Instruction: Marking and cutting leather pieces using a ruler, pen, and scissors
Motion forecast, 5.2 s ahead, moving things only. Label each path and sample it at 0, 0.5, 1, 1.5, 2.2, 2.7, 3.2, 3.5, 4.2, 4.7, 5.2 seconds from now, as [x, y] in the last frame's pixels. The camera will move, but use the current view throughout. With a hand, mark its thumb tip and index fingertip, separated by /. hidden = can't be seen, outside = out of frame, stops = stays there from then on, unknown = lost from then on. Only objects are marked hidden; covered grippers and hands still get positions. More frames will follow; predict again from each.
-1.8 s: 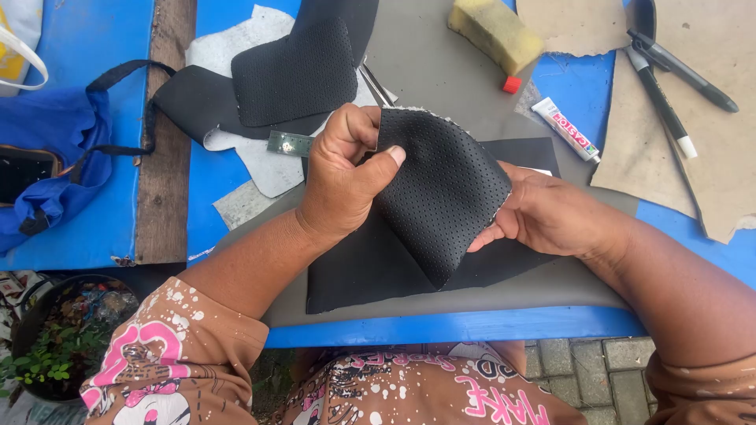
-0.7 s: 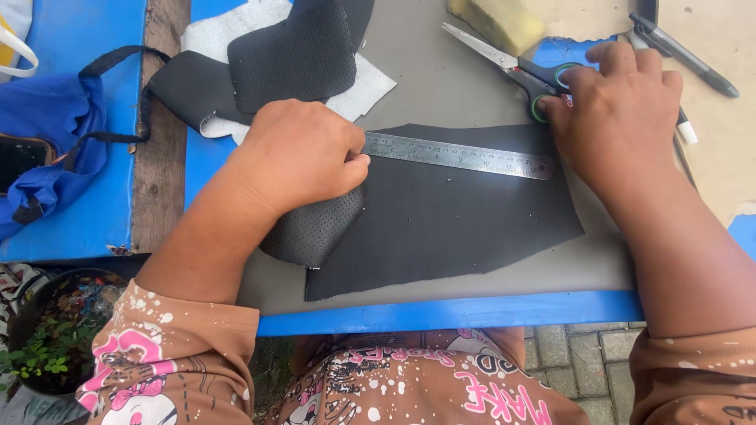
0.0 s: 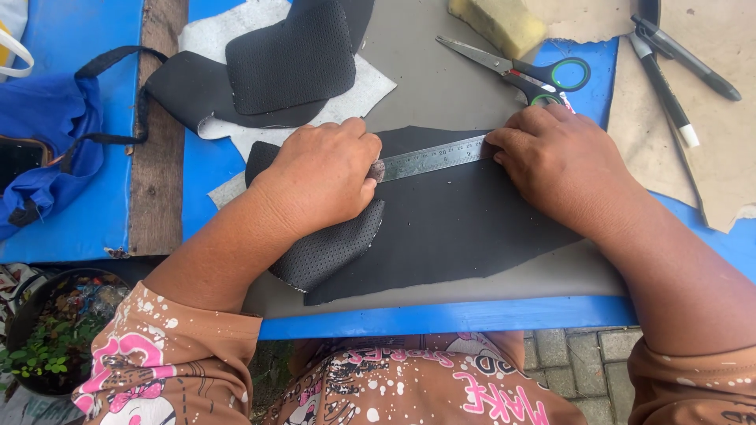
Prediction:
perforated black leather piece: [325, 246] [325, 246] [357, 329] [367, 316] stops
steel ruler: [416, 163] [428, 160] [414, 160] [413, 162] [441, 170] [448, 161] stops
black pen: [688, 59] [680, 47] [622, 75] [530, 120] [472, 131] [370, 136] [376, 129] [530, 108] [632, 91] [528, 157] [615, 128]
left hand: [370, 178]/[361, 162] [363, 187]/[333, 170] [425, 291]/[418, 279] [443, 276]/[438, 198] [448, 294]/[460, 219] [446, 275]/[438, 189] [447, 269]/[437, 195] [443, 243]/[435, 173] [436, 236]/[431, 173] stops
right hand: [501, 147]/[496, 142] [690, 81]/[697, 60] unknown

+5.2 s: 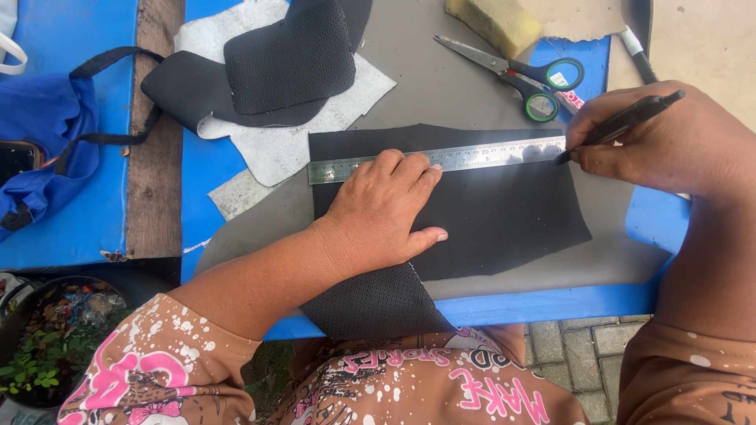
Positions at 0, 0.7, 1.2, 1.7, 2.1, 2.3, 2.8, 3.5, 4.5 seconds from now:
perforated black leather piece: [378, 305] [378, 305] [378, 305] [378, 305] [378, 305] [354, 299] [363, 296] [656, 95] [656, 95]
steel ruler: [451, 158] [425, 159] [433, 158] [441, 112] [456, 112] stops
black pen: [621, 124] [513, 123] [514, 111] [509, 66] [421, 215] [406, 253] [409, 255] [604, 62] [445, 124]
smooth black leather sheet: [458, 205] [437, 206] [443, 204] [438, 160] stops
left hand: [442, 239]/[435, 171] [368, 156]/[372, 122] [367, 151]/[372, 141] [343, 106]/[362, 103] [366, 112]/[372, 87] [368, 112]/[374, 82] [365, 113]/[378, 79] [438, 226]/[443, 177] [434, 236]/[413, 159]
right hand: [580, 160]/[569, 150] [496, 155]/[492, 128] [504, 141]/[500, 127] [529, 101]/[493, 84] [397, 267]/[409, 231] [391, 292]/[393, 268] [407, 265]/[401, 268] [565, 43]/[545, 49] [422, 133]/[431, 116]

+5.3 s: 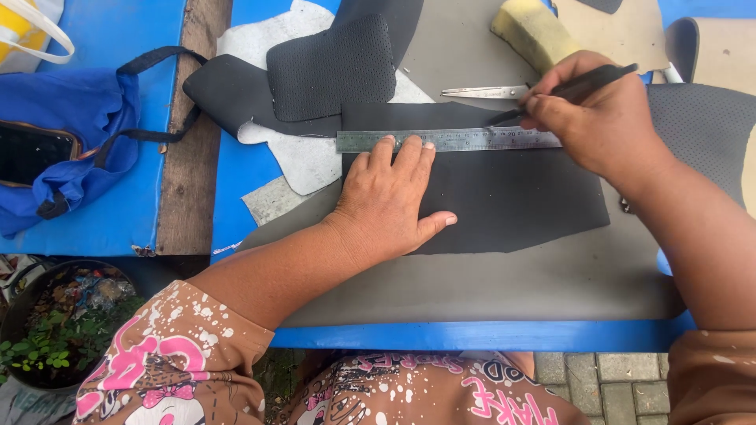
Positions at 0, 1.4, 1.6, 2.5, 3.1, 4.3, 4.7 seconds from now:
black pen: [563, 93] [502, 158] [534, 144] [401, 95] [597, 89] [610, 148] [641, 139]
left hand: [453, 220]/[427, 144] [428, 206]/[423, 143] [428, 206]/[423, 143] [455, 227]/[440, 150] [452, 220]/[439, 152] [401, 140]/[419, 129] [415, 116]/[418, 124]
right hand: [527, 100]/[540, 97] [469, 152]/[476, 146] [498, 142]/[505, 137] [379, 107]/[376, 103] [555, 104]/[554, 105] [570, 150]/[567, 141] [597, 143]/[600, 132]

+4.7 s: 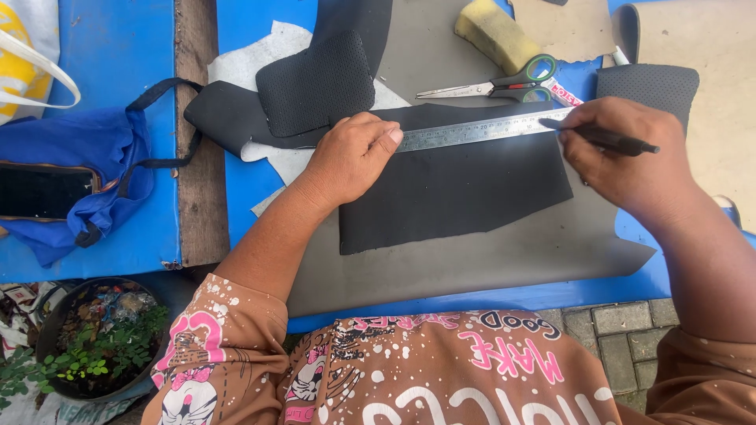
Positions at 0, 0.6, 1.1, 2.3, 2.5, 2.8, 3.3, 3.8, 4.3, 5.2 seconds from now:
green-handled scissors: [491, 87] [491, 87] [491, 87] [491, 87] [502, 86] [498, 76] [503, 72] stops
black pen: [600, 136] [388, 180] [486, 158] [601, 111] [582, 101] [599, 75] [590, 94] [393, 125] [481, 110] [633, 120]
white and pink glue tube: [565, 94] [565, 94] [565, 94] hidden hidden [575, 107] [577, 100] [580, 93] stops
left hand: [394, 131]/[400, 135] [366, 100]/[390, 123] [381, 110]/[392, 125] [384, 152]/[402, 147] [384, 152]/[403, 146] [386, 153]/[404, 147] [410, 182]/[411, 147] [439, 223]/[425, 166] [441, 222]/[425, 167] [391, 161]/[399, 143]
right hand: [562, 142]/[564, 131] [368, 184]/[356, 175] [469, 164]/[460, 155] [574, 110]/[562, 111] [559, 100]/[549, 97] [574, 80]/[562, 77] [555, 95]/[543, 87] [369, 136]/[372, 125] [455, 127]/[458, 119] [580, 123]/[585, 122]

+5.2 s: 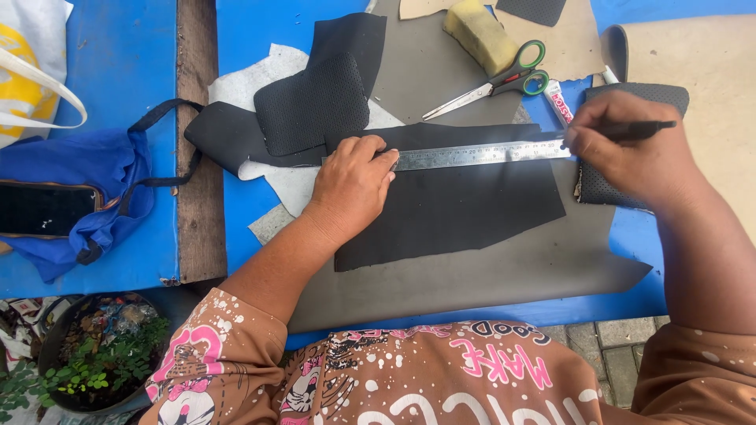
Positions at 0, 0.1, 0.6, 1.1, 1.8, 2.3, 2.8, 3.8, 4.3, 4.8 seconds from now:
black pen: [614, 131] [553, 161] [478, 181] [591, 168] [624, 163] [385, 199] [453, 178] [552, 141] [435, 120] [388, 129]
left hand: [387, 172]/[395, 155] [385, 168]/[392, 158] [387, 168]/[387, 165] [388, 159]/[395, 153] [386, 151]/[387, 155] [357, 120]/[378, 145] [357, 119]/[379, 144] [433, 218]/[423, 171] [433, 217]/[410, 168] [428, 218]/[409, 167]
right hand: [565, 135]/[569, 134] [523, 165]/[526, 161] [459, 182]/[458, 176] [562, 168]/[562, 162] [584, 161]/[588, 156] [365, 203]/[362, 195] [437, 185]/[433, 179] [530, 140]/[532, 133] [418, 133]/[412, 120] [375, 141]/[369, 133]

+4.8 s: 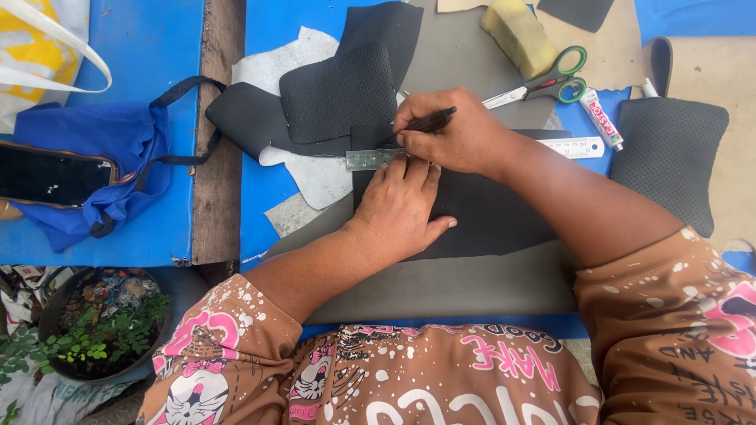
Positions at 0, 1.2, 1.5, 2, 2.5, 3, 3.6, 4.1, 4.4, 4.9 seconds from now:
black pen: [419, 126] [451, 182] [406, 189] [497, 174] [597, 154] [549, 167] [613, 148] [571, 161] [621, 140] [447, 170]
left hand: [449, 221]/[434, 167] [392, 116]/[407, 126] [378, 104]/[404, 120] [386, 110]/[407, 123] [395, 126]/[410, 127] [422, 173]/[423, 145] [412, 155]/[423, 150] [406, 151]/[421, 146] [403, 150]/[417, 143] [388, 112]/[404, 125]
right hand: [404, 138]/[399, 129] [435, 195]/[425, 186] [385, 198]/[376, 188] [479, 182]/[471, 173] [569, 163]/[557, 159] [528, 175]/[521, 170] [594, 154]/[581, 149] [550, 168]/[546, 162] [594, 149]/[586, 143] [434, 183]/[425, 173]

